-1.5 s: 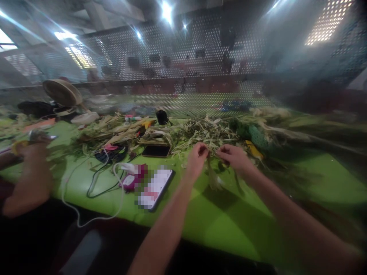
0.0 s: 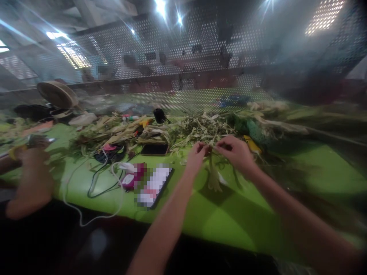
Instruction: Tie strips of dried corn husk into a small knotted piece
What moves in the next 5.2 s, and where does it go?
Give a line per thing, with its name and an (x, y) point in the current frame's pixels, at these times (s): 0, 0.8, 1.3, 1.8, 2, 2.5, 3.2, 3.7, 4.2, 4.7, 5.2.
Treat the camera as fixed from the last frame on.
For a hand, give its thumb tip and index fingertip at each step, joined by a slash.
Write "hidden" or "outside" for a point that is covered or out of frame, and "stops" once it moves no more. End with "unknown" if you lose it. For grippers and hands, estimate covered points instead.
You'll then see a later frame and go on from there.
left hand: (209, 146)/(207, 148) (212, 150)/(211, 149) (214, 153)/(212, 151) (212, 152)/(214, 149) (211, 152)/(214, 149) (213, 151)/(213, 153) (212, 151)/(211, 149) (215, 151)/(214, 151) (209, 152)/(208, 153) (205, 153)/(205, 150) (205, 154)/(206, 155)

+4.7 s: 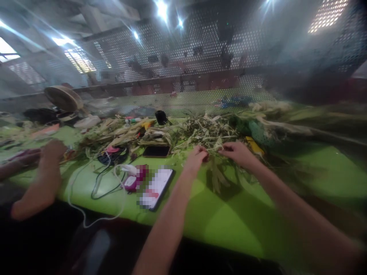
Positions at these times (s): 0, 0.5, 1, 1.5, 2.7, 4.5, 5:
yellow-handled scissors: (318, 210) (318, 210) (318, 210) (318, 210) (318, 210) hidden (238, 190)
left hand: (207, 154)/(206, 152) (207, 155)/(207, 157) (207, 155)/(210, 156) (209, 148)/(210, 147) (212, 151)/(210, 152) (208, 147)/(209, 148) (209, 148)/(210, 149)

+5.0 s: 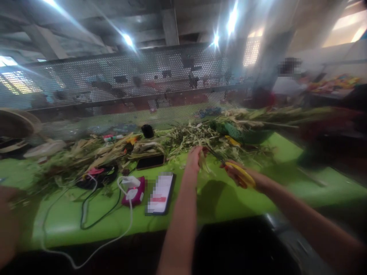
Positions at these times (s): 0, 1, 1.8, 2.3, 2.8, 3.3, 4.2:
knotted corn husk piece: (204, 159) (204, 158) (202, 158) (202, 157) (211, 142) (234, 143) (218, 150)
yellow-handled scissors: (232, 168) (227, 166) (262, 173) (271, 170) (278, 174) stops
right hand: (227, 167)/(221, 168) (221, 164)/(215, 166) (251, 171)/(247, 169) (267, 175)/(265, 167) (257, 166)/(251, 162) (232, 148)/(228, 148) (233, 149)/(227, 151)

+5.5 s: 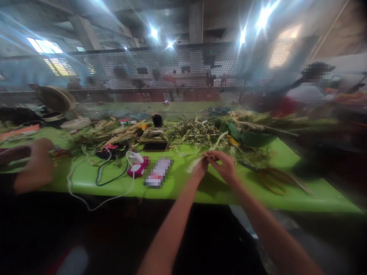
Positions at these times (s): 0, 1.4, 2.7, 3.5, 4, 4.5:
left hand: (210, 156)/(212, 158) (212, 155)/(213, 157) (213, 156)/(215, 157) (209, 153)/(209, 151) (209, 154)/(208, 151) (213, 155)/(211, 154)
right hand: (211, 159)/(207, 154) (217, 154)/(214, 150) (215, 155)/(214, 152) (211, 157)/(211, 155) (212, 156)/(210, 151) (215, 154)/(213, 149)

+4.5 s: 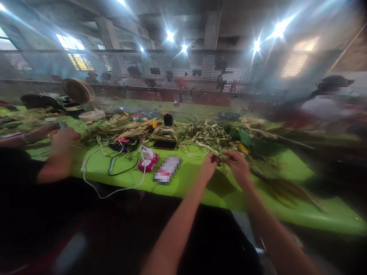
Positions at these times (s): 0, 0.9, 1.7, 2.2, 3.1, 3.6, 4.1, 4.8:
knotted corn husk piece: (218, 155) (219, 156) (214, 152) (217, 156) (219, 159) (216, 158) (229, 162) (222, 158)
left hand: (223, 159)/(220, 158) (219, 158)/(220, 160) (215, 154)/(215, 157) (215, 157)/(213, 161) (217, 155)/(216, 157) (217, 155)/(215, 157) (228, 162)/(226, 161) (218, 157)/(218, 159)
right hand: (225, 158)/(223, 153) (224, 158)/(223, 153) (219, 164)/(218, 158) (221, 158)/(219, 156) (222, 161)/(220, 159) (220, 164)/(216, 161) (227, 156)/(225, 156) (230, 155)/(229, 162)

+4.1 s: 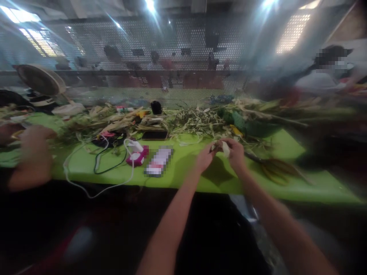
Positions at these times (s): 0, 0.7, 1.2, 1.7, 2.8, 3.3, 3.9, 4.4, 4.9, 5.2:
knotted corn husk piece: (222, 147) (215, 144) (216, 145) (218, 149) (213, 144) (220, 145) stops
left hand: (220, 148)/(219, 147) (211, 144)/(211, 146) (213, 145)/(212, 148) (213, 149)/(212, 150) (216, 146)/(215, 148) (220, 150)/(217, 151) (214, 148)/(214, 151) (219, 149)/(215, 151) (221, 152)/(215, 156) (219, 153)/(217, 155)
right hand: (220, 142)/(218, 142) (223, 141)/(222, 147) (220, 145)/(221, 149) (217, 150)/(216, 149) (219, 147)/(218, 146) (226, 142)/(224, 144) (228, 141)/(224, 140) (217, 150)/(215, 149) (220, 151)/(217, 153) (220, 151)/(219, 153)

